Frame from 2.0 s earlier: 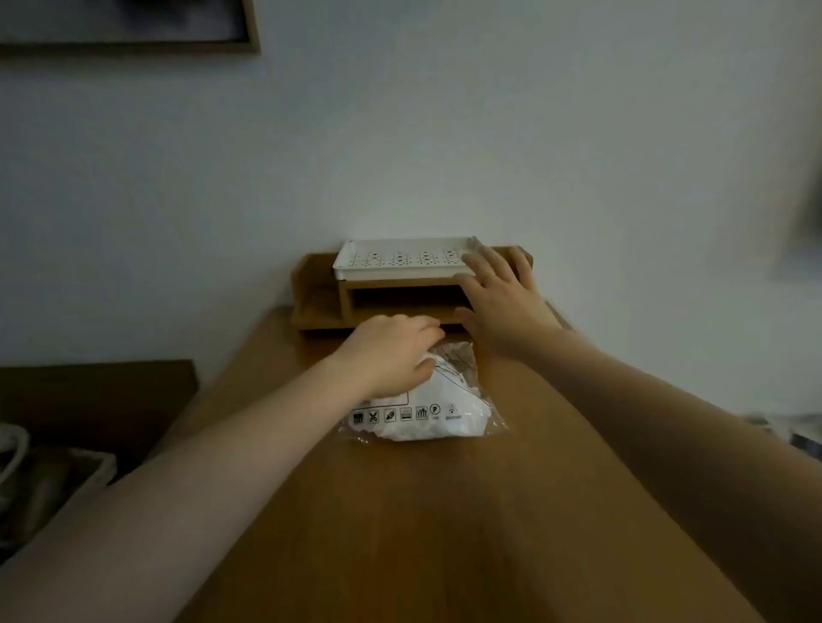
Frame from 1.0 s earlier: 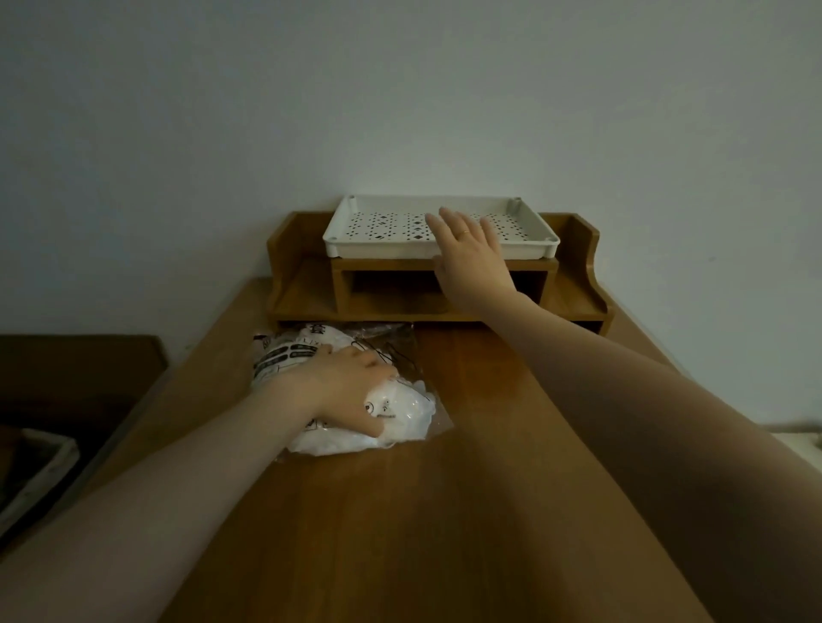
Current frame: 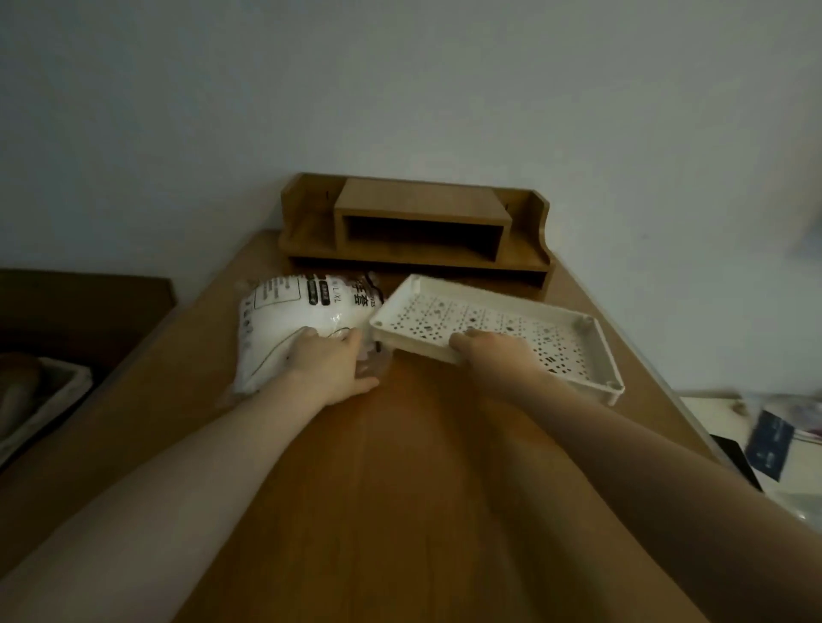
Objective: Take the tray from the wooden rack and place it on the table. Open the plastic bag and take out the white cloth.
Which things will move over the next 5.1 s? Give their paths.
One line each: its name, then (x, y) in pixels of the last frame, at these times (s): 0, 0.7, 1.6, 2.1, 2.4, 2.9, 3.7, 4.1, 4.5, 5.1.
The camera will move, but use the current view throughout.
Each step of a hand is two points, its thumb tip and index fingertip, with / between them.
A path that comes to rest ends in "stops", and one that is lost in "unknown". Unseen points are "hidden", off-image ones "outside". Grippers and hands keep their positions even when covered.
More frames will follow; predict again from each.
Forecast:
white perforated plastic tray: (495, 334) (497, 316) stops
clear plastic bag of white gloves: (306, 328) (310, 318) (310, 310) (360, 419) (379, 422) (374, 403) (362, 394) (309, 383) (302, 380) (287, 338)
left hand: (382, 373)/(360, 338) (377, 340)/(363, 337) (304, 203)/(312, 210) (383, 293)/(381, 307) (405, 306)/(412, 303) (400, 307)/(401, 314) (439, 389)/(425, 327) (368, 381)/(376, 336) (402, 363)/(387, 319) (345, 376)/(373, 322)
right hand: (467, 356)/(450, 345) (462, 348)/(457, 340) (315, 252)/(336, 233) (361, 330)/(381, 328) (414, 300)/(395, 278) (435, 321)/(408, 312) (438, 357)/(458, 362) (451, 364)/(446, 351) (400, 374)/(392, 368) (369, 331)/(368, 339)

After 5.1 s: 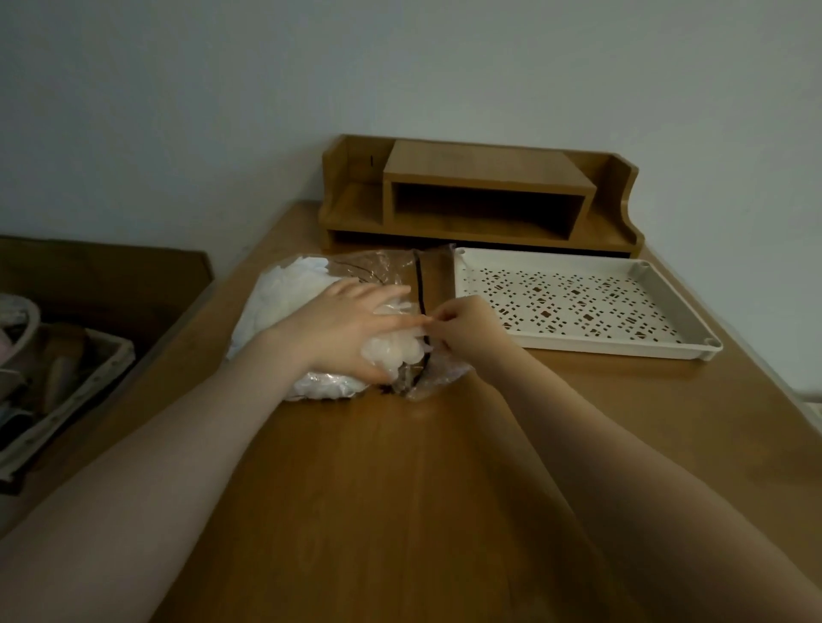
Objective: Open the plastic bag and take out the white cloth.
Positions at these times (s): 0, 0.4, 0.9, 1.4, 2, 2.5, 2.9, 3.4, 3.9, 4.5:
clear plastic bag of white gloves: (331, 329) (321, 319) (320, 319) (315, 318) (315, 319) (316, 318) (316, 319) (324, 317) (318, 320) (311, 327)
thin white glove: hidden (429, 316) (437, 317) (397, 313) (442, 334) (440, 339) (460, 306) (468, 326) (484, 341) (502, 357)
left hand: (398, 375)/(431, 312) (427, 313)/(379, 329) (389, 289)/(394, 279) (390, 299)/(380, 308) (423, 301)/(408, 273) (404, 303)/(409, 284) (438, 305)/(401, 333) (441, 295)/(435, 296) (416, 317)/(421, 323) (439, 357)/(424, 345)
right hand: (425, 321)/(422, 331) (462, 267)/(446, 281) (481, 272)/(472, 279) (401, 333)/(394, 319) (466, 261)/(451, 276) (437, 295)/(436, 306) (480, 264)/(474, 274) (476, 285)/(467, 286) unknown

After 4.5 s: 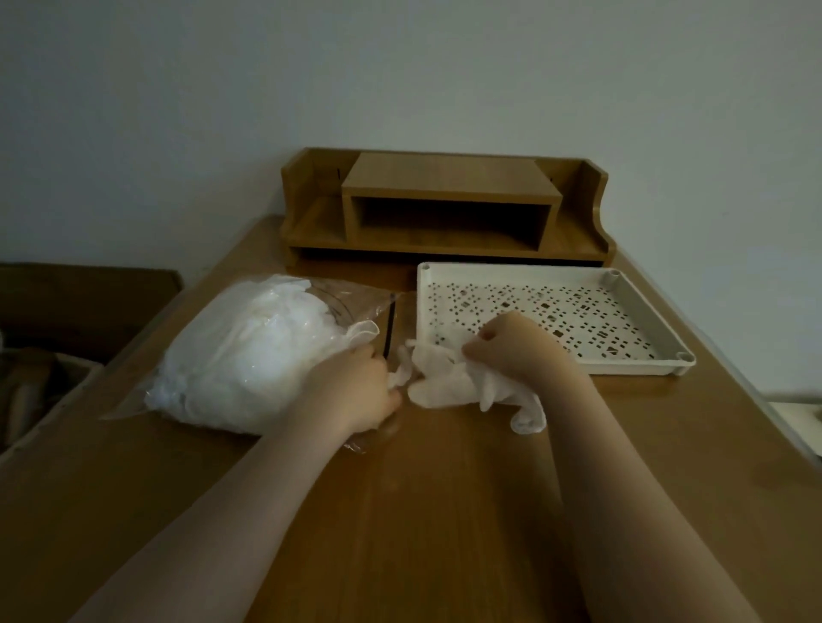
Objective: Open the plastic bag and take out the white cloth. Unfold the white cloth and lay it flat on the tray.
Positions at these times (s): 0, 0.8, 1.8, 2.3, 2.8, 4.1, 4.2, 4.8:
white perforated plastic tray: (541, 319) (541, 319) (541, 319) (544, 391) (517, 396) stops
thin white glove: (465, 379) (680, 511) (452, 460) (514, 386) (545, 381) (520, 365) (510, 373) (494, 385)
left hand: (399, 381)/(385, 368) (497, 348)/(493, 363) (309, 335)/(292, 301) (509, 490)/(479, 446) (471, 345)/(446, 286) (426, 379)/(441, 395) (424, 386)/(440, 402) (445, 380)/(416, 395)
right hand: (465, 346)/(477, 358) (545, 276)/(546, 297) (438, 338)/(433, 338) (519, 274)/(509, 271) (522, 281)/(509, 282) (535, 357)/(533, 353) (527, 348)/(529, 338) (506, 394)/(514, 386)

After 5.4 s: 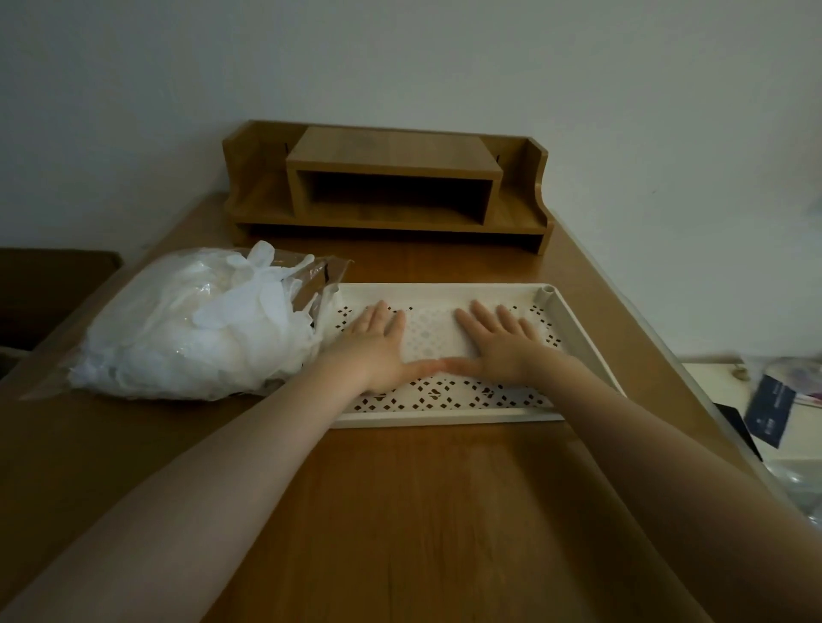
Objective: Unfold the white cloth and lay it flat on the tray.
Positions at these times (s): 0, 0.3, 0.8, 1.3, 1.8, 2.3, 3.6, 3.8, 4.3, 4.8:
thin white glove: (432, 334) (428, 346) (405, 364) (419, 370) stops
thin white glove: hidden hidden hidden (252, 312) (335, 298) (406, 313) (456, 329) (459, 348) (473, 301) (494, 238)
left hand: (438, 362)/(400, 306) (435, 374)/(407, 302) (404, 338)/(401, 335) (271, 266)/(265, 261) (321, 262)/(331, 246) (330, 251)/(340, 238) (430, 261)/(433, 289) (458, 282)/(456, 303) (408, 281)/(413, 276) (406, 221)/(413, 226)
right hand: (437, 361)/(455, 305) (465, 384)/(454, 334) (442, 344)/(455, 349) (317, 306)/(318, 298) (377, 269)/(371, 276) (430, 259)/(426, 290) (474, 280)/(505, 245) (444, 300)/(437, 279) (520, 264)/(495, 287) (541, 229)/(533, 234)

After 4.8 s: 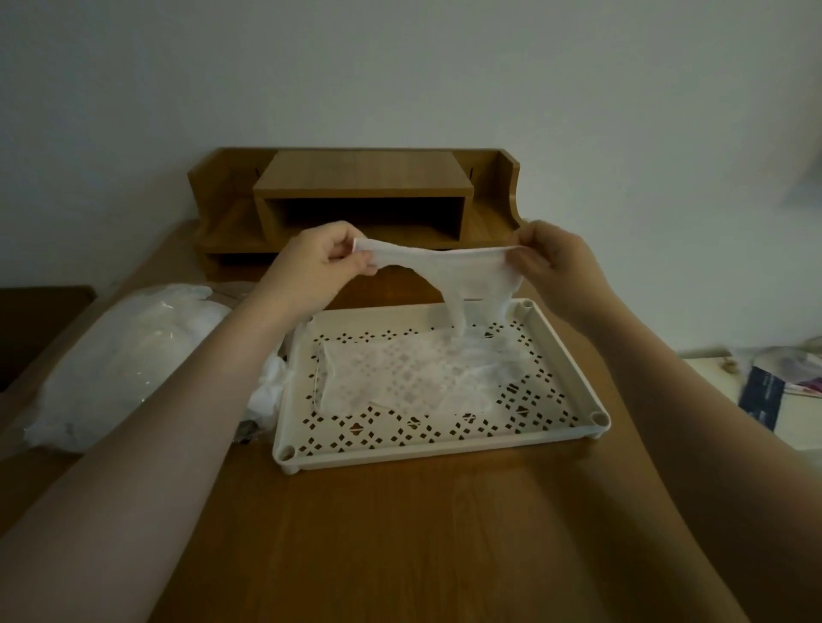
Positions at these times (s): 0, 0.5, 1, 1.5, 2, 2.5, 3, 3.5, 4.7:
thin white glove: (456, 271) (417, 372) (399, 380) (407, 373) (405, 383) stops
thin white glove: hidden hidden hidden hidden hidden (271, 375) (291, 337) (321, 315) (411, 360)
left hand: (373, 250)/(381, 254) (356, 390)/(361, 398) (385, 381)/(343, 389) (378, 381)/(346, 368) (252, 299)/(273, 282) (239, 308)/(256, 289) (301, 324)/(296, 339) (279, 296)/(298, 301) (322, 323)/(326, 322)
right hand: (512, 248)/(504, 254) (486, 389)/(473, 399) (410, 370)/(399, 341) (434, 376)/(477, 325) (270, 326)/(259, 331) (291, 345)/(272, 326) (320, 284)/(308, 292) (376, 257)/(358, 265) (432, 301)/(452, 318)

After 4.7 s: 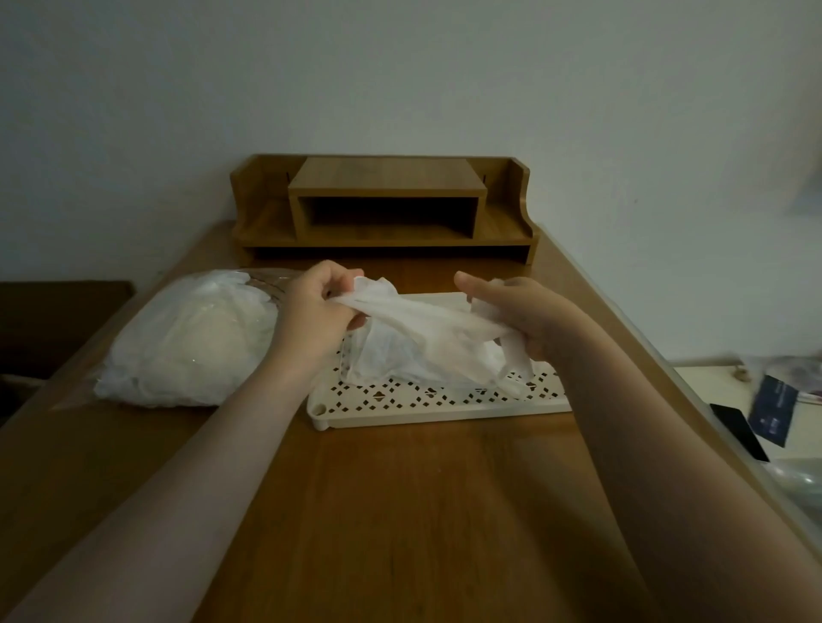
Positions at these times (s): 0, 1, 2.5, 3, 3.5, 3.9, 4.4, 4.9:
thin white glove: (430, 328) (499, 372) (454, 347) (424, 346) (397, 347) stops
thin white glove: hidden hidden hidden hidden hidden (286, 347) (312, 328) (316, 347)
left hand: (352, 298)/(357, 293) (428, 384)/(431, 360) (444, 355)/(424, 318) (417, 357)/(405, 309) (260, 265)/(285, 269) (293, 298)/(303, 307) (311, 308)/(303, 307) (289, 291)/(264, 324)
right hand: (449, 279)/(466, 301) (499, 311)/(496, 292) (484, 345)/(457, 323) (428, 347)/(431, 316) (293, 351)/(295, 360) (297, 314)/(290, 334) (370, 283)/(357, 289) (318, 330)/(346, 353)

